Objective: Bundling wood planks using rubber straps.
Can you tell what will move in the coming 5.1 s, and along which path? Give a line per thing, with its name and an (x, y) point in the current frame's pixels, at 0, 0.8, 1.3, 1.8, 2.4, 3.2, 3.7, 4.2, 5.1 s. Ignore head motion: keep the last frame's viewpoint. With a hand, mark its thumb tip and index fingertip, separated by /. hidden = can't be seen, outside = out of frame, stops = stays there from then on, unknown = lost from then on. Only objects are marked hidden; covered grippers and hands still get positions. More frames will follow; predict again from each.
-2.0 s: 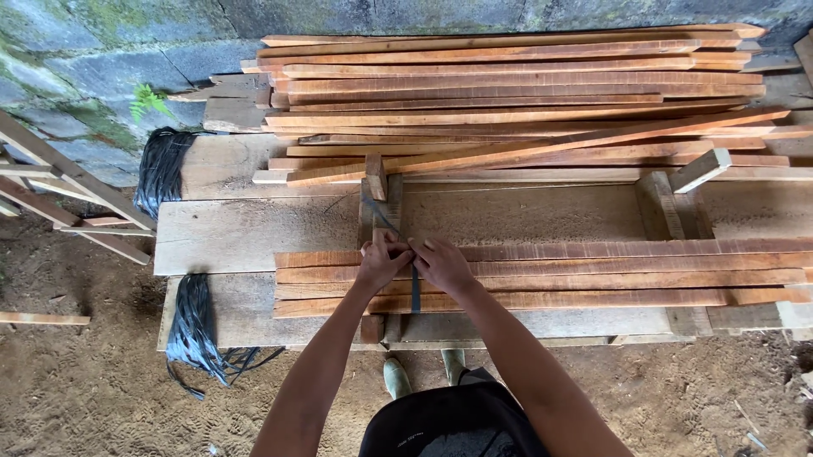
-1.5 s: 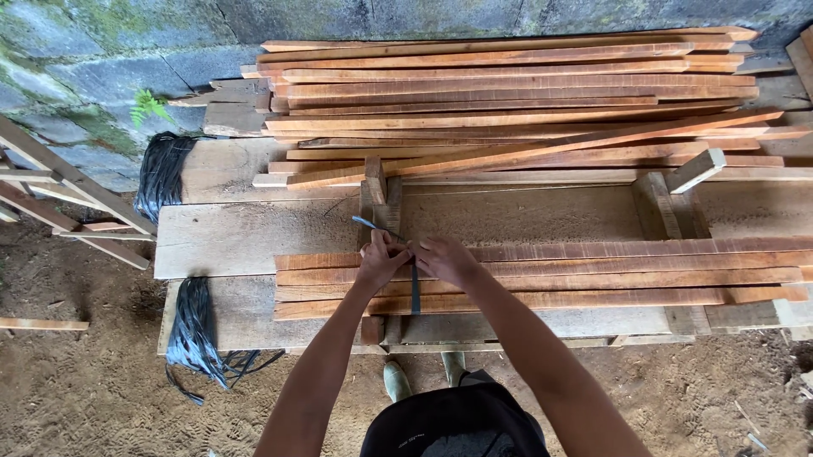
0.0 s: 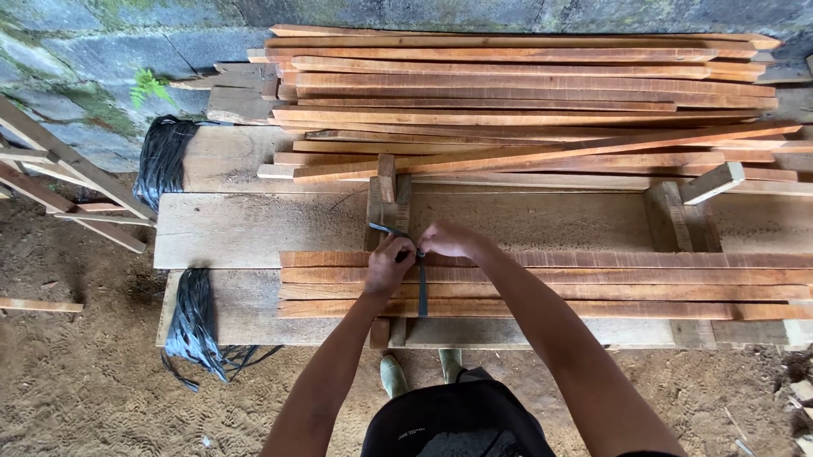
left hand: (412, 251)/(411, 248) (420, 250)/(414, 250) (413, 253)/(412, 250) (413, 256)/(411, 261) (417, 251)/(413, 251) (412, 251)/(408, 264) (398, 242)/(415, 242) (373, 256)/(370, 251) (349, 275)/(346, 255)
right hand: (422, 250)/(424, 250) (419, 248)/(421, 254) (418, 248)/(419, 249) (425, 239)/(427, 237) (426, 235)/(426, 235) (422, 220)/(420, 221) (436, 221)/(440, 222) (468, 252)/(474, 256) (461, 267)/(470, 256)

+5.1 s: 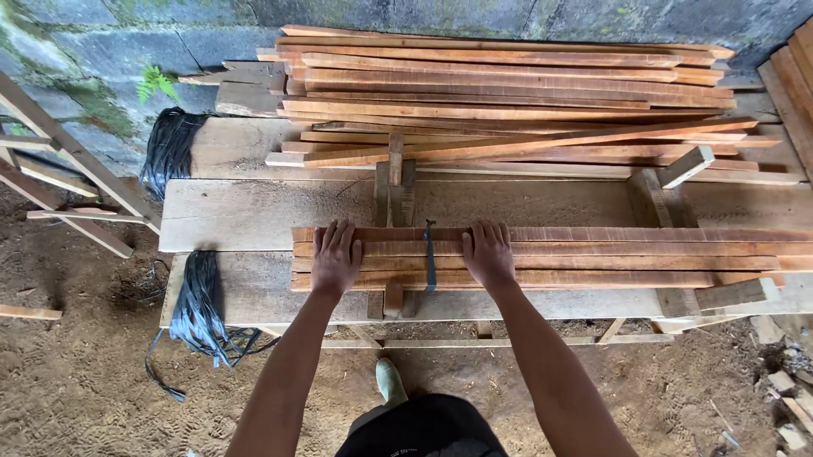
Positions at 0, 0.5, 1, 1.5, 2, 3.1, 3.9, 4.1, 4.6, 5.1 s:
bundle of wooden planks: (554, 258) (558, 250) (567, 246) (541, 245) (536, 242) (537, 243) (578, 256) stops
black rubber strap: hidden hidden hidden hidden (204, 280) (222, 268) (393, 297) (428, 305) (419, 306) (476, 298)
left hand: (357, 243)/(353, 225) (363, 264)/(349, 237) (360, 302)/(360, 258) (316, 305)/(330, 290) (210, 276)/(213, 272) (233, 284)/(234, 271) (393, 344)/(399, 339) (413, 340)/(411, 323) (441, 311)/(448, 303) (416, 284)/(428, 288)
right hand: (463, 233)/(471, 224) (462, 255)/(477, 231) (438, 245)/(441, 231) (384, 247)/(405, 249) (387, 245)/(399, 247) (380, 246)/(387, 267) (397, 309)/(392, 310) (432, 324)/(422, 327) (505, 345)/(493, 345) (614, 337)/(604, 335)

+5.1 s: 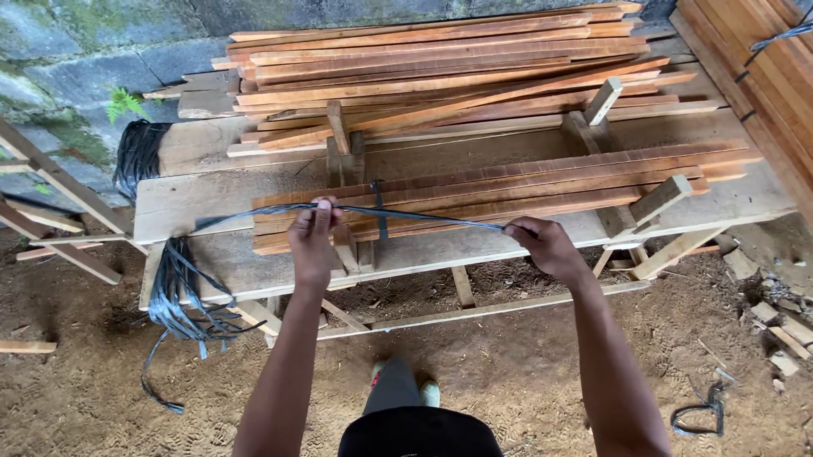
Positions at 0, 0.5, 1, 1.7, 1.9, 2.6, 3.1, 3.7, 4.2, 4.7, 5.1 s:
black rubber strap: (381, 212) (403, 177) (423, 149) (499, 117) (520, 107) (547, 105) (566, 99) (604, 94) (623, 101) (584, 132) (596, 121)
left hand: (322, 202)/(334, 205) (381, 171)/(389, 169) (424, 146)/(431, 145) (444, 106)/(450, 107) (445, 95)/(451, 94) (471, 98)/(475, 97) (542, 96)/(547, 94) (543, 96)/(545, 94) (572, 151)/(547, 140) (568, 195)/(577, 176) (544, 244)/(547, 236)
right hand: (510, 233)/(504, 234) (505, 183)/(503, 166) (435, 161)/(431, 156) (551, 128)/(546, 129) (597, 120)/(591, 119) (644, 111)/(641, 107) (570, 108)/(560, 97) (618, 95)/(614, 94) (647, 100)/(642, 103) (593, 129)/(588, 128) (582, 144)/(576, 149)

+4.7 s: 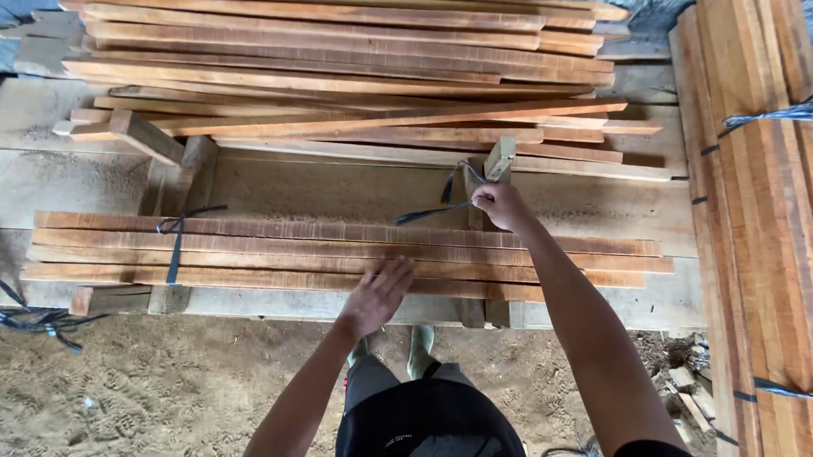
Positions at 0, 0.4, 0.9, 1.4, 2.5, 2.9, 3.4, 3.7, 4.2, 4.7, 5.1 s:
black rubber strap: (465, 203) (487, 191) (478, 182) (476, 194) (449, 298) (453, 317) (465, 308) (455, 288) (448, 257) (440, 252) (446, 248)
left hand: (403, 290)/(417, 271) (392, 321)/(400, 311) (432, 295)/(427, 289) (405, 330)/(418, 304) (436, 383)/(444, 376) (452, 427)/(457, 422) (460, 339)/(473, 335) (467, 263)/(466, 296) (444, 230)/(433, 227) (430, 240)/(444, 215) (445, 237)/(453, 227)
right hand: (475, 204)/(473, 198) (460, 217)/(456, 220) (455, 224)/(450, 225) (461, 240)/(465, 244) (455, 329)/(457, 301) (456, 328)/(449, 305) (467, 281)/(462, 281) (480, 235)/(467, 238) (465, 217)/(461, 210) (464, 218)/(461, 211) (468, 217)/(468, 208)

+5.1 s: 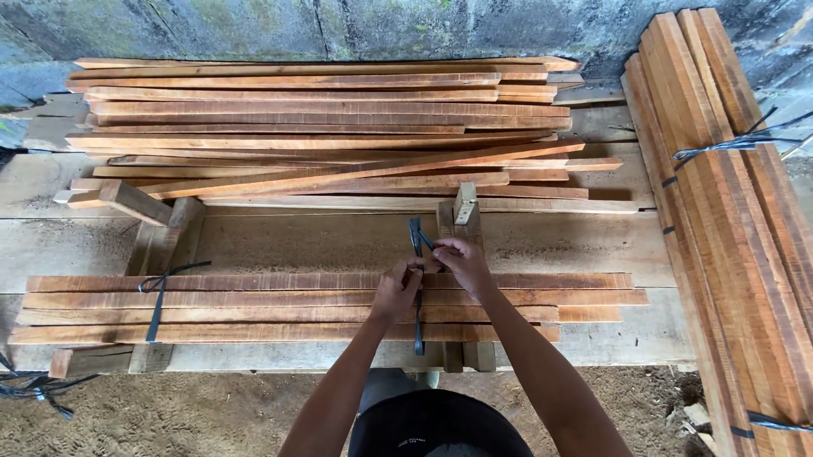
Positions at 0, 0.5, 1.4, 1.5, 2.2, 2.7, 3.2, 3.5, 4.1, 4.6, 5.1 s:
left hand: (416, 271)/(423, 261) (416, 269)/(415, 267) (423, 274)/(423, 264) (424, 281)/(423, 267) (418, 263)/(417, 267) (421, 264)/(415, 294) (415, 261)/(419, 282) (394, 251)/(409, 257) (424, 250)/(403, 285) (407, 255)/(413, 257) (416, 258)/(418, 251)
right hand: (437, 252)/(438, 243) (441, 244)/(446, 242) (427, 259)/(426, 258) (432, 255)/(430, 252) (427, 274)/(427, 267) (432, 260)/(428, 256) (426, 268)/(425, 260) (433, 244)/(434, 248) (426, 256)/(426, 250) (427, 243)/(427, 251) (423, 258)/(425, 252)

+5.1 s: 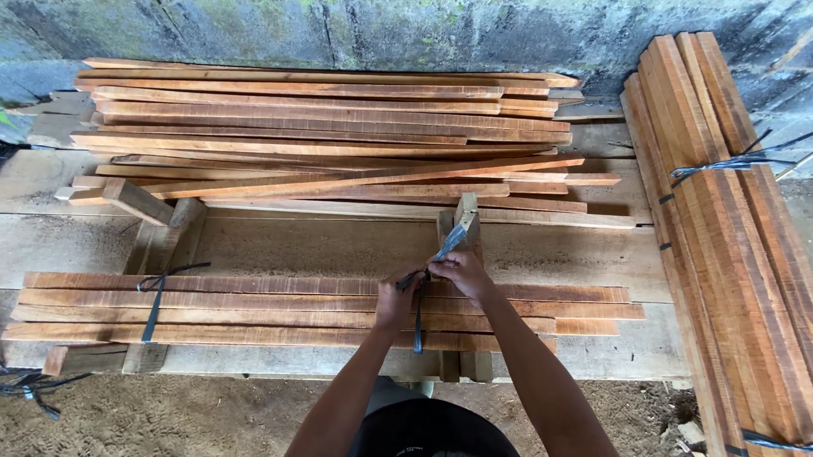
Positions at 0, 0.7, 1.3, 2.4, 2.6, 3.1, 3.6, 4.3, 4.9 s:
left hand: (421, 268)/(423, 262) (422, 271)/(414, 281) (422, 267)/(422, 271) (425, 281)/(423, 287) (428, 285)/(424, 298) (427, 294)/(430, 299) (409, 281)/(423, 294) (416, 285)/(425, 291) (414, 284)/(420, 301)
right hand: (427, 269)/(430, 262) (430, 256)/(434, 265) (427, 270)/(429, 264) (433, 259)/(438, 266) (434, 258)/(438, 264) (432, 255)/(436, 258) (426, 233)/(433, 240) (407, 233)/(414, 245) (405, 241)/(411, 254)

